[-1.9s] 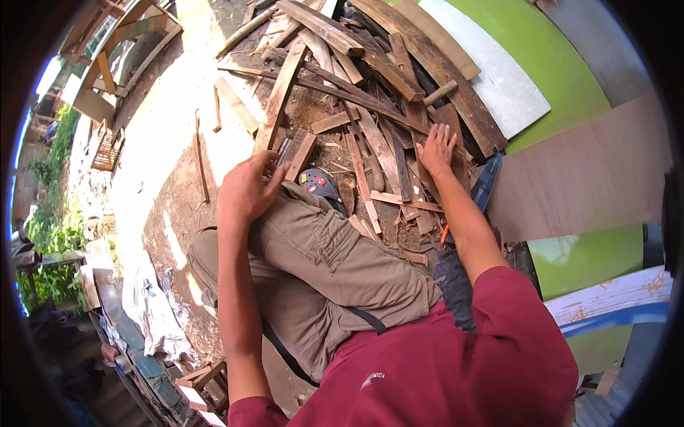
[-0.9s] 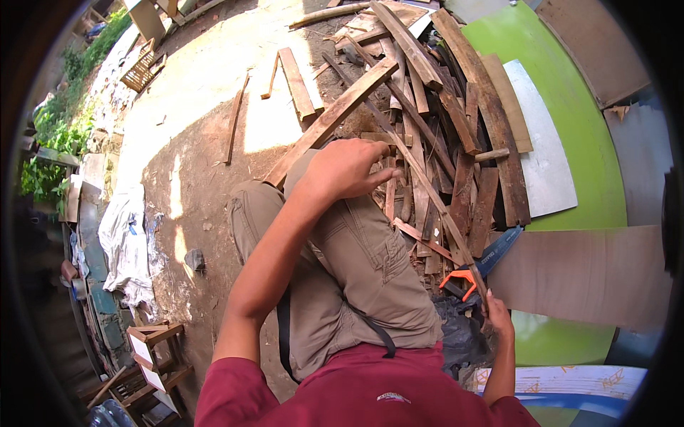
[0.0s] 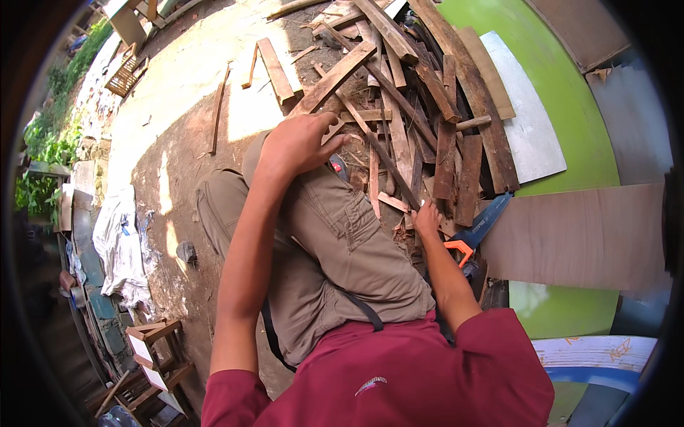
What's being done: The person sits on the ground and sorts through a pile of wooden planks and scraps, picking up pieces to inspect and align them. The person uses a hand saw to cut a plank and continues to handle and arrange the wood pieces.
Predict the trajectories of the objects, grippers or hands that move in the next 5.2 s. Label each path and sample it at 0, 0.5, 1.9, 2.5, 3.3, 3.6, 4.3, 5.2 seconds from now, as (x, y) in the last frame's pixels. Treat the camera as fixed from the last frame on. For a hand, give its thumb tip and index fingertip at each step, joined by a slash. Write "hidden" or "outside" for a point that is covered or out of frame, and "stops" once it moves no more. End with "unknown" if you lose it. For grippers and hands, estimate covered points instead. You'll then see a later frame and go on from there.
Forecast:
long thin dark stick: (374, 141) (395, 174) (441, 80) stops
narrow flat wooden slat: (217, 111) (217, 111) (217, 111) (217, 111) (217, 111) (215, 118) (214, 129) (256, 133)
long wide wooden plank: (318, 93) (318, 93) (318, 93) (318, 93) (291, 148) (295, 154) (305, 156) (316, 153)
left hand: (345, 141)/(329, 128) (340, 142)/(324, 133) (239, 194)/(234, 187) (205, 153)/(203, 150) (271, 172)/(256, 163) (223, 152)/(210, 153) (226, 177)/(239, 171) (280, 188)/(282, 189)
right hand: (414, 214)/(427, 203) (448, 262)/(454, 261) (378, 204)/(386, 206) (351, 153)/(359, 146) (311, 150)/(289, 134) (309, 149)/(285, 133) (309, 150)/(286, 135) (275, 153)/(281, 157)

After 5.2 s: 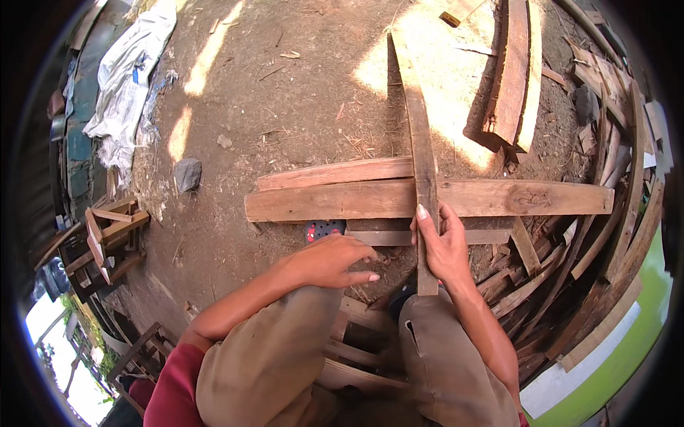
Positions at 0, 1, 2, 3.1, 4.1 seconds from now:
narrow flat wooden slat: (422, 155) (486, 153) (533, 197) (500, 208) (569, 220)
long wide wooden plank: (438, 199) (438, 199) (458, 151) (429, 147) (389, 96)
left hand: (374, 275)/(373, 260) (369, 289)/(377, 272) (352, 167)/(366, 131) (383, 172)/(375, 127) (324, 82)/(313, 95)
right hand: (414, 215)/(414, 215) (451, 211)/(454, 184) (479, 221)/(489, 213) (479, 213)/(488, 210) (532, 237)/(544, 224)

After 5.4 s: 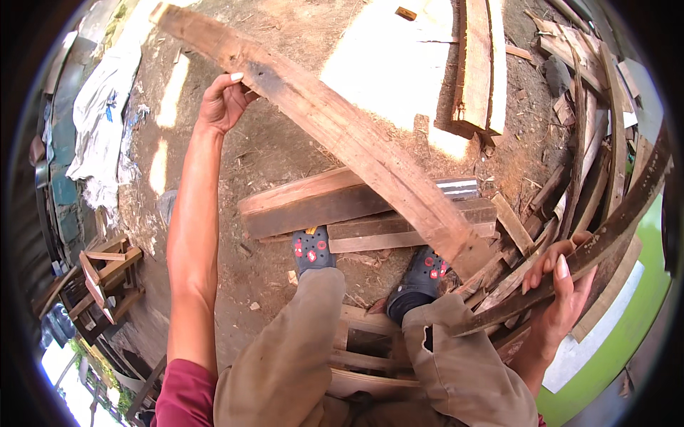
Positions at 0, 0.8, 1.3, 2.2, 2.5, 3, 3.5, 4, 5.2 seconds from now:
narrow flat wooden slat: (593, 251) (489, 156) (369, 141) (375, 147) (371, 151) (372, 153) (365, 143) stops
long wide wooden plank: (331, 121) (357, 113) (350, 102) (361, 119) (362, 121) (366, 122) (355, 109) stops
left hand: (239, 75)/(255, 62) (359, 112)/(344, 111) (374, 129)/(333, 98) (388, 129)/(326, 93) (380, 126)/(324, 96) (375, 122)/(322, 94) (379, 127)/(325, 96) stops
right hand: (559, 255)/(573, 228) (465, 193)/(476, 170) (388, 181)/(405, 143) (413, 232)/(423, 196) (449, 251)/(447, 242) (420, 269)/(424, 257) (423, 273)/(428, 258) (425, 272)/(429, 261) (427, 269)/(426, 263)

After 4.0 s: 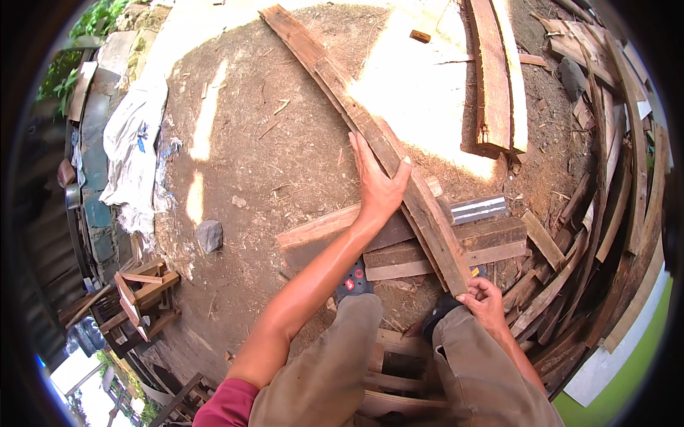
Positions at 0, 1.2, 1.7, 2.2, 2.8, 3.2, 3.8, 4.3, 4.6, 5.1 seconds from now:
narrow flat wooden slat: (393, 171) (394, 174) (395, 182) (397, 189) (397, 186) (399, 186) (396, 174) (394, 160) stops
long wide wooden plank: (378, 136) (380, 139) (391, 153) (401, 160) (398, 159) (399, 159) (387, 144) (382, 133) stops
right hand: (458, 298)/(462, 286) (460, 294)/(459, 288) (453, 290)/(455, 289) (449, 290)/(450, 289) (451, 292)/(451, 289) (451, 290)/(450, 289) (454, 289)/(490, 257) (432, 263)/(453, 219) stops

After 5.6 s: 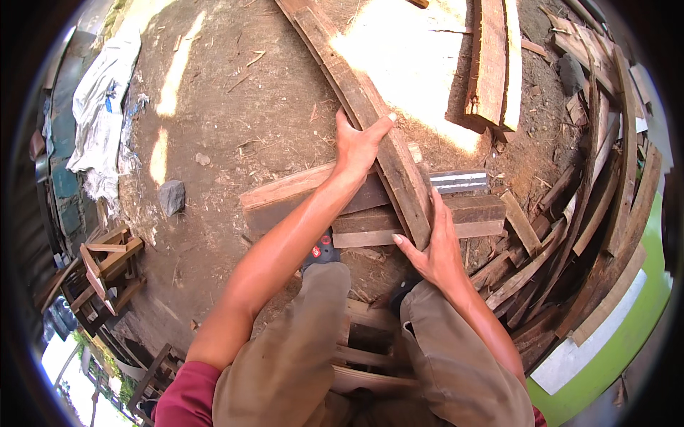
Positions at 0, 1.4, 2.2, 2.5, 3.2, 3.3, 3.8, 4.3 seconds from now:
narrow flat wooden slat: (370, 122) (376, 148) (378, 149) (375, 145) (359, 141) (363, 143) (429, 97) (459, 199)
long wide wooden plank: (364, 93) (377, 116) (381, 121) (374, 115) (351, 103) (357, 102) (469, 58) (517, 168)
left hand: (393, 116)/(358, 105) (388, 115)/(359, 104) (384, 114)/(362, 102) (383, 115)/(361, 104) (355, 103)/(349, 103) (362, 107)/(351, 101) (450, 133)/(426, 81) (424, 224)/(435, 171)
right hand: (400, 236)/(435, 188) (417, 270)/(439, 251) (411, 275)/(445, 245) (420, 258)/(438, 231) (411, 281)/(420, 253) (406, 288)/(416, 258) (433, 253)/(456, 203) (509, 169)/(502, 156)

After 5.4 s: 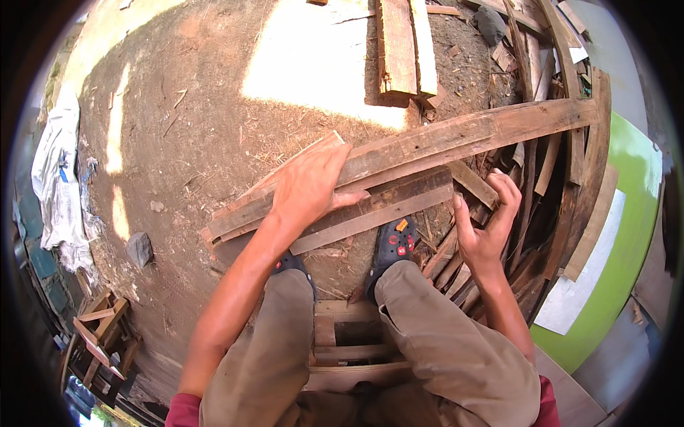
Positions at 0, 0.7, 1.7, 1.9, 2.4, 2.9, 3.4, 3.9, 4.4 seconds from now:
narrow flat wooden slat: (353, 171) (313, 185) (328, 180) (329, 181) (322, 180) (321, 184) (323, 184) (335, 178) (364, 148)
long wide wooden plank: (406, 157) (359, 175) (391, 168) (391, 171) (379, 174) (365, 181) (384, 173) (397, 166) (406, 143)
left hand: (361, 194)/(347, 145) (320, 184)/(292, 150) (212, 231)/(216, 225) (212, 232)/(215, 226) (215, 231)/(216, 225) (218, 229)/(219, 221) (214, 232)/(215, 224) (360, 208)/(325, 139) (368, 178)/(367, 130)
right hand: (449, 197)/(493, 166) (410, 181)/(385, 126) (427, 171)/(418, 125) (422, 172)/(418, 126) (428, 170)/(422, 125) (435, 158)/(426, 126) (426, 166)/(421, 128) (421, 171)/(415, 127) (415, 172)/(430, 135)

